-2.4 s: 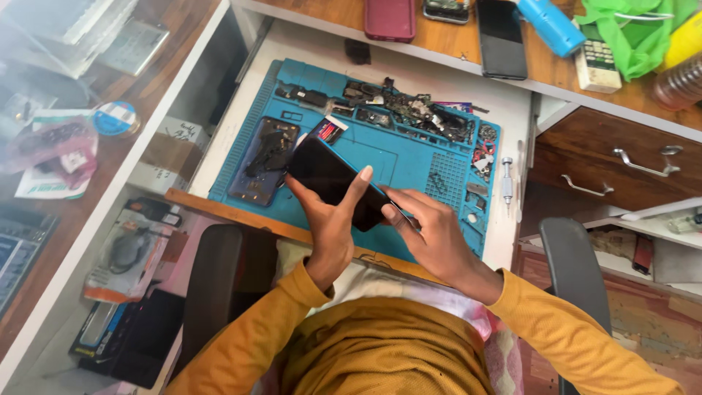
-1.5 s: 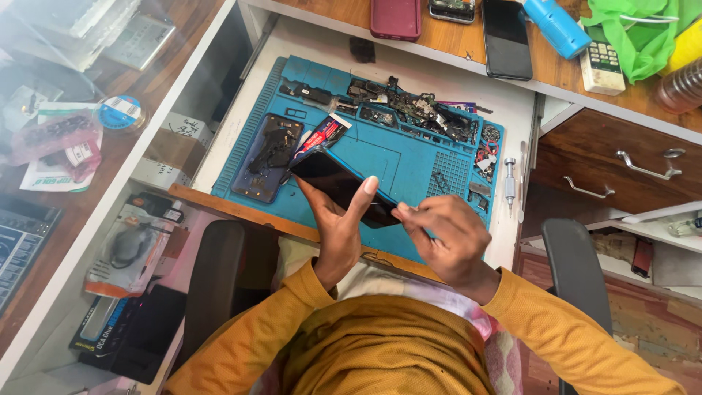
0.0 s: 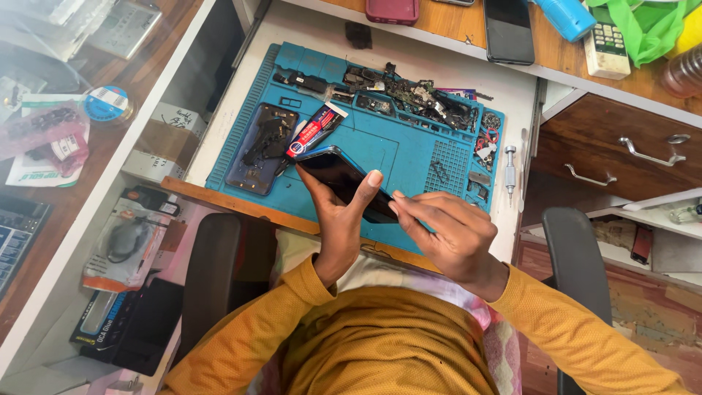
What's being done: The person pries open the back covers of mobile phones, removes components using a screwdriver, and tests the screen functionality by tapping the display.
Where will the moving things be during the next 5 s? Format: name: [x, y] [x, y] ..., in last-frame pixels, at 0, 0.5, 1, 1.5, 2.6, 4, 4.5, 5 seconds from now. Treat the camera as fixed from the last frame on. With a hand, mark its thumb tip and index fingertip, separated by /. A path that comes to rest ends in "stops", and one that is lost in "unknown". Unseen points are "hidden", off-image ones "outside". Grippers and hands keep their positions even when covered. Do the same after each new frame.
black touchscreen smartphone: [346, 184] [348, 183] [365, 181] [374, 184] [374, 182] [389, 187] [389, 181] [394, 185]
blue phone back cover with black inside: [351, 166] [355, 161] [382, 170] [391, 175] [380, 151] [397, 157] [402, 155] [407, 159]
left hand: [376, 178]/[314, 141] [379, 183]/[321, 148] [408, 214]/[347, 140] [412, 223]/[363, 138] [416, 210]/[359, 156] [408, 225]/[368, 132] [392, 217]/[367, 139] [388, 220]/[385, 141]
right hand: [395, 207]/[399, 194] [397, 203]/[402, 201] [408, 203]/[406, 194] [417, 182]/[422, 172] [406, 178]/[413, 170] [429, 173]/[433, 162] [435, 176]/[437, 164] [436, 171]/[440, 159]

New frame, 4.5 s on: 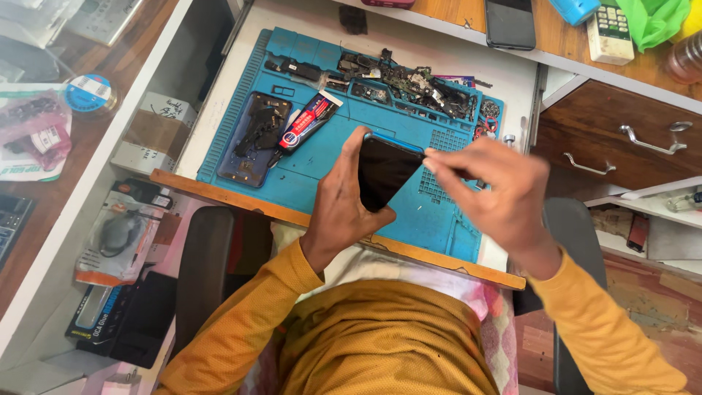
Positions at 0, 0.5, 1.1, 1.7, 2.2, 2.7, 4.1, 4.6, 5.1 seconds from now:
black touchscreen smartphone: [386, 171] [392, 175] [393, 179] [374, 155] [352, 163] [357, 170] [367, 193] [351, 176] [345, 175]
blue phone back cover with black inside: [399, 144] [405, 147] [405, 149] [387, 121] [379, 162] [395, 170] [424, 197] [410, 171] [403, 175]
silver precision screwdriver: [509, 142] [509, 142] [509, 142] [509, 142] [509, 142] [509, 142] [509, 142] [509, 142] [507, 161]
left hand: [390, 207]/[363, 127] [386, 210]/[381, 129] [390, 214]/[386, 133] [387, 202]/[348, 98] [369, 191]/[337, 105] [364, 191]/[358, 109] [361, 218]/[371, 208] [339, 195]/[363, 115] [332, 184]/[360, 132]
right hand: [434, 165]/[435, 152] [435, 160]/[439, 147] [424, 172]/[418, 160] [493, 118]/[490, 111] [439, 161]/[440, 143] [415, 177]/[418, 149] [408, 173]/[411, 160] [422, 169]/[446, 117] [484, 133]/[500, 125]

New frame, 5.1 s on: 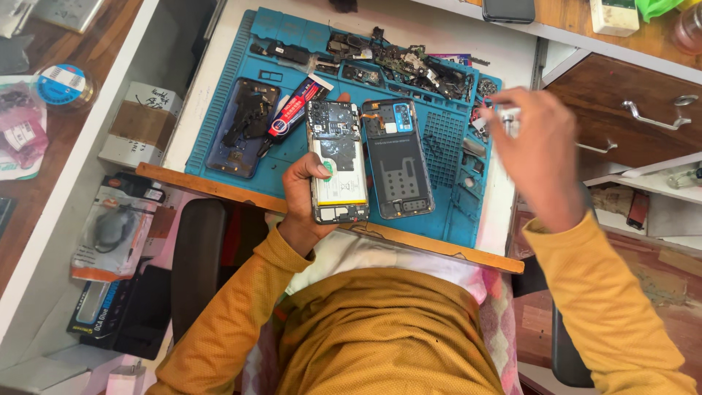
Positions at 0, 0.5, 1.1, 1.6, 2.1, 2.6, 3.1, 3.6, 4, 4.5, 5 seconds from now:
black touchscreen smartphone: [337, 161] [335, 162] [347, 167] [353, 170] [354, 171] [354, 172] [353, 172] [354, 172] [351, 170] [341, 163] [342, 164]
blue phone back cover with black inside: [397, 159] [391, 159] [404, 169] [407, 180] [408, 179] [409, 179] [410, 176] [411, 179] [411, 173] [398, 163] [397, 165]
silver precision screwdriver: [507, 146] [505, 150] [423, 115] [414, 118] [411, 118] [410, 120] [403, 126] [406, 124] [450, 97] [443, 120] [442, 119]
left hand: [324, 171]/[351, 116] [322, 170]/[349, 109] [335, 177]/[365, 129] [338, 185]/[360, 110] [343, 180]/[373, 140] [343, 180]/[373, 143] [343, 180]/[372, 142] [344, 179]/[374, 146] [341, 178]/[366, 123] [332, 167]/[355, 130] [334, 167]/[355, 124]
right hand: [481, 113]/[498, 104] [502, 155]/[512, 145] [409, 136]/[446, 75] [402, 135]/[444, 76] [400, 136]/[442, 75] [401, 138]/[438, 72] [426, 135]/[418, 88] [397, 136]/[419, 81] [455, 99]/[459, 63] [455, 114]/[445, 109] [454, 109]/[445, 108]

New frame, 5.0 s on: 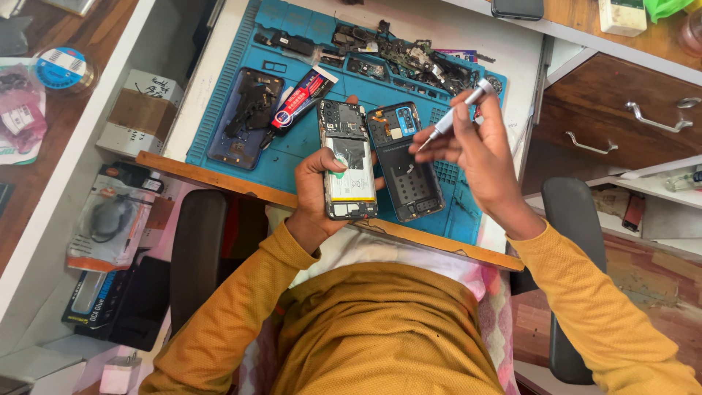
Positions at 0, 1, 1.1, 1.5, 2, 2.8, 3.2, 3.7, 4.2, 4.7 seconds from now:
black touchscreen smartphone: [348, 160] [353, 162] [350, 162] [334, 152] [321, 143] [310, 137] [319, 139] [310, 136] [313, 136] [317, 125]
blue phone back cover with black inside: [404, 162] [409, 175] [408, 172] [387, 160] [369, 148] [364, 145] [366, 154] stops
silver precision screwdriver: [452, 116] [379, 124] [382, 121] [445, 113] [433, 139] [448, 126] [408, 116] [413, 109] [408, 117] [436, 128]
left hand: [339, 163]/[361, 120] [347, 164]/[369, 140] [344, 162]/[367, 139] [326, 151]/[345, 109] [323, 140]/[335, 123] [319, 140]/[310, 82] [326, 143]/[328, 96] [312, 135]/[312, 83] [314, 125]/[327, 101] [289, 96]/[310, 90]
right hand: [463, 108]/[453, 106] [402, 122]/[382, 114] [402, 122]/[384, 110] [424, 123]/[430, 119] [417, 148]/[422, 145] [445, 122]/[450, 115] [417, 101]/[415, 105] [428, 89]/[421, 92] [419, 103]/[415, 108] [421, 132]/[433, 138]

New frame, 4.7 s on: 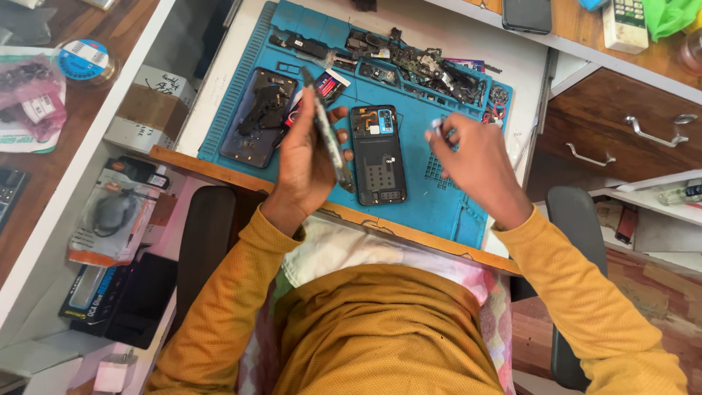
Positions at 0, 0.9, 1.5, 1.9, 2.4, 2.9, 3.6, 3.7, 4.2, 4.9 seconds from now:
black touchscreen smartphone: [326, 126] [373, 172] [370, 172] [368, 168] [369, 168] [368, 167] [371, 153] [370, 151] [368, 148] [372, 153]
left hand: [300, 96]/[319, 91] [370, 154]/[378, 107] [379, 148]/[372, 92] [384, 151]/[369, 89] [383, 154]/[367, 90] [383, 156]/[365, 91] [329, 110]/[356, 83] [330, 111]/[355, 80] [320, 109]/[352, 78] [323, 114]/[359, 83]
right hand: [428, 136]/[440, 142] [406, 161]/[396, 138] [402, 175]/[394, 145] [399, 180]/[395, 147] [399, 182]/[396, 147] [398, 178]/[396, 149] [403, 164]/[396, 127] [399, 172]/[396, 127] [401, 168]/[394, 122] [414, 135]/[399, 130]

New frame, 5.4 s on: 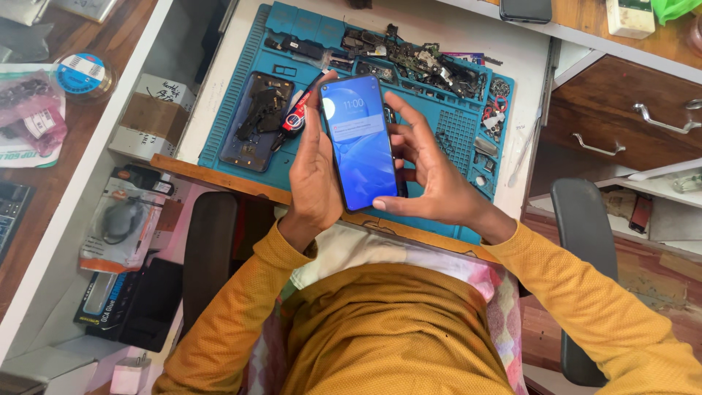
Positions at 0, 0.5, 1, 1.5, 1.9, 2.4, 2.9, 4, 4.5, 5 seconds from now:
black touchscreen smartphone: [360, 143] [360, 144] [351, 138] [350, 138] [350, 139] [350, 138] [349, 137] [368, 141] [373, 138] [409, 36]
left hand: [299, 111]/[331, 74] [297, 112]/[332, 73] [287, 110]/[322, 68] [285, 110]/[319, 69] [285, 110]/[320, 68] [284, 111]/[320, 68] [284, 110]/[320, 67] [323, 117]/[333, 64] [336, 116]/[330, 62] [414, 45]/outside
right hand: [377, 206]/[391, 99] [385, 166]/[396, 103] [393, 240]/[378, 201] [393, 244]/[371, 203] [408, 229]/[384, 190] [406, 224]/[383, 187] [408, 223]/[387, 186] [419, 162]/[398, 115] [435, 166]/[391, 118] [544, 115]/[538, 26]

